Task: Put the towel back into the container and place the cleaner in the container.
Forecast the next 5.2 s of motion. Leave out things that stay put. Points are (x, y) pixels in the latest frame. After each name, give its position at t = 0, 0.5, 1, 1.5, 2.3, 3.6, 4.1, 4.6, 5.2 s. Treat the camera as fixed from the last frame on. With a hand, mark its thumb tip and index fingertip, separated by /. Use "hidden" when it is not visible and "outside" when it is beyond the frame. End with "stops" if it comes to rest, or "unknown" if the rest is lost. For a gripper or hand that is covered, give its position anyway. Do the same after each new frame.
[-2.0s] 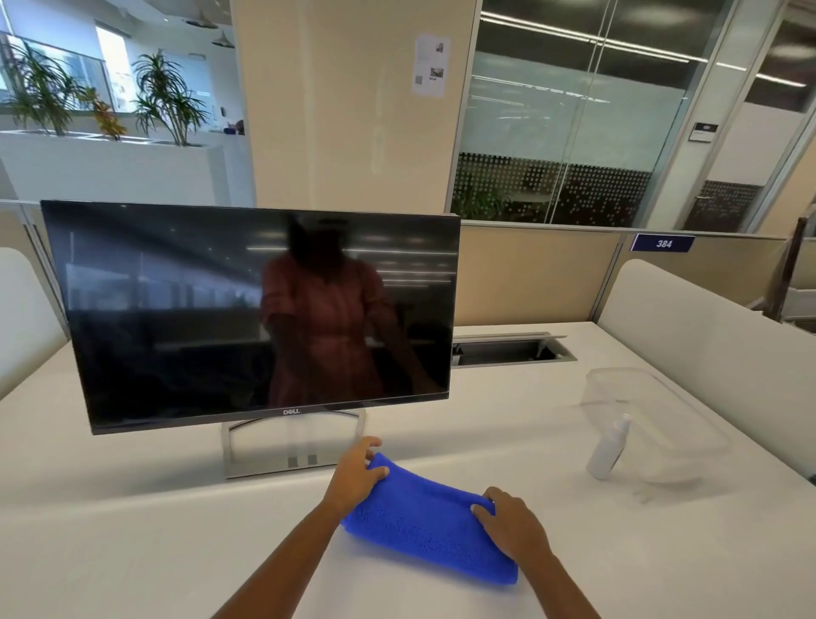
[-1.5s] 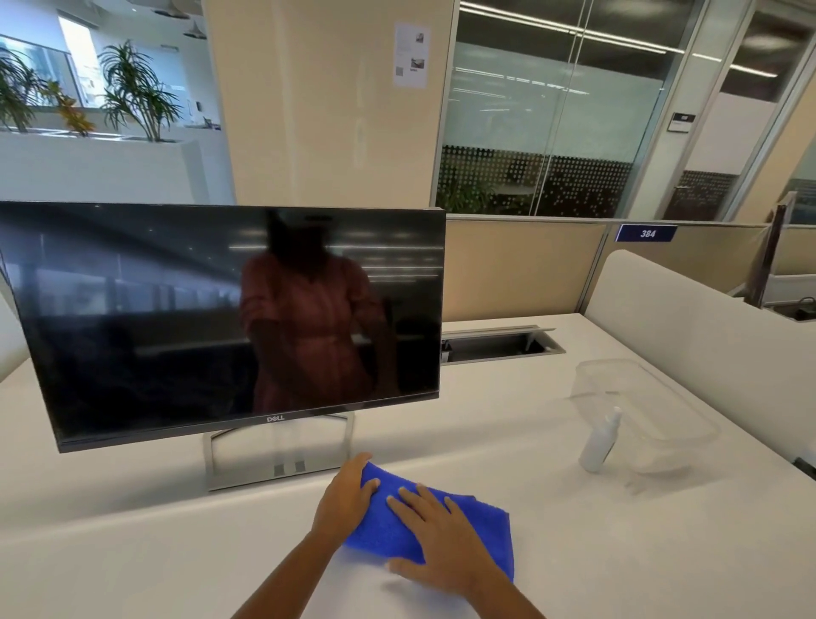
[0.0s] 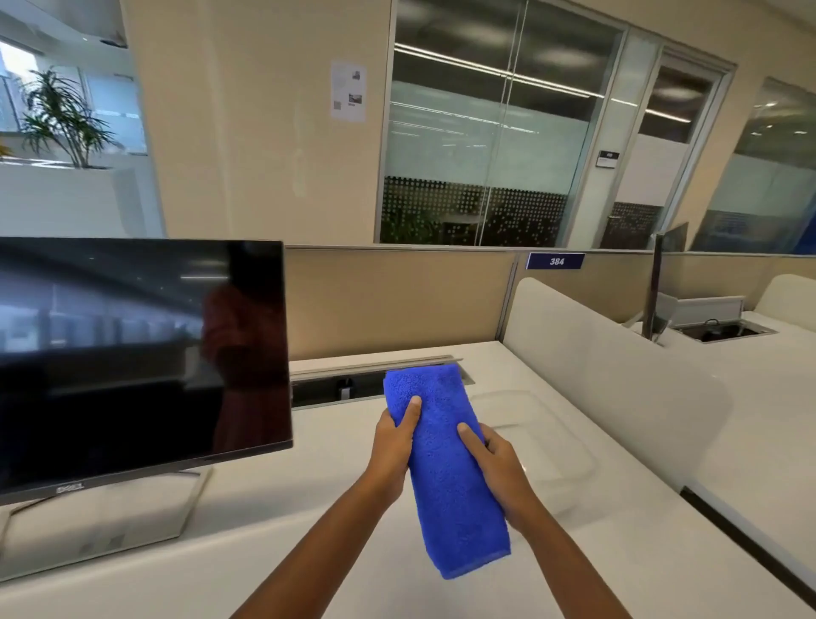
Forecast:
blue microfiber towel: (445, 467) (563, 402) (542, 430) (533, 446) stops
small white spray bottle: (475, 483) (475, 483) (475, 483) (475, 483) (475, 483) (470, 492) (460, 496) (436, 481) (425, 468)
small clear bottle cap: hidden hidden hidden hidden hidden hidden hidden (516, 537) (488, 431)
left hand: (420, 394)/(429, 398) (526, 379)/(509, 371) (516, 423)/(507, 404) (538, 470)/(505, 433) (559, 478)/(515, 435) (476, 505)/(479, 484) (469, 509)/(465, 493) (446, 493)/(438, 481) (428, 484)/(414, 452)
right hand: (456, 424)/(444, 433) (564, 370)/(562, 359) (540, 416)/(536, 388) (533, 455)/(518, 411) (532, 463)/(505, 422) (476, 497)/(470, 483) (510, 524)/(488, 500) (503, 530)/(490, 518) (470, 436)/(460, 422)

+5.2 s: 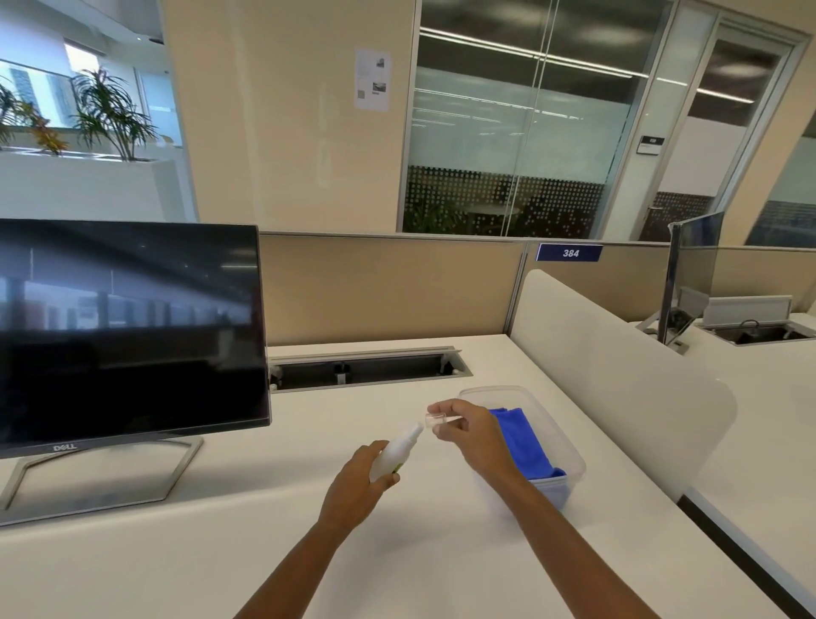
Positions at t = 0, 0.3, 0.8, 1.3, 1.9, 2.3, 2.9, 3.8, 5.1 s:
small white spray bottle: (395, 454) (395, 454) (382, 470) (379, 487) (382, 470) (423, 469) (517, 393) (533, 398) (465, 406)
small clear bottle cap: (433, 420) (429, 431) (408, 455) (406, 477) (403, 449) (441, 446) (536, 361) (547, 374) (464, 389)
left hand: (395, 470)/(386, 439) (395, 469)/(387, 436) (392, 486)/(387, 476) (376, 496)/(373, 481) (380, 482)/(370, 478) (423, 486)/(409, 445) (509, 441)/(494, 413) (560, 474)/(509, 426) (460, 416)/(447, 409)
right hand: (437, 425)/(429, 411) (426, 430)/(416, 419) (412, 459)/(401, 446) (402, 467)/(403, 466) (378, 478)/(376, 476) (404, 486)/(407, 483) (513, 392)/(521, 384) (528, 398)/(533, 397) (460, 408)/(461, 393)

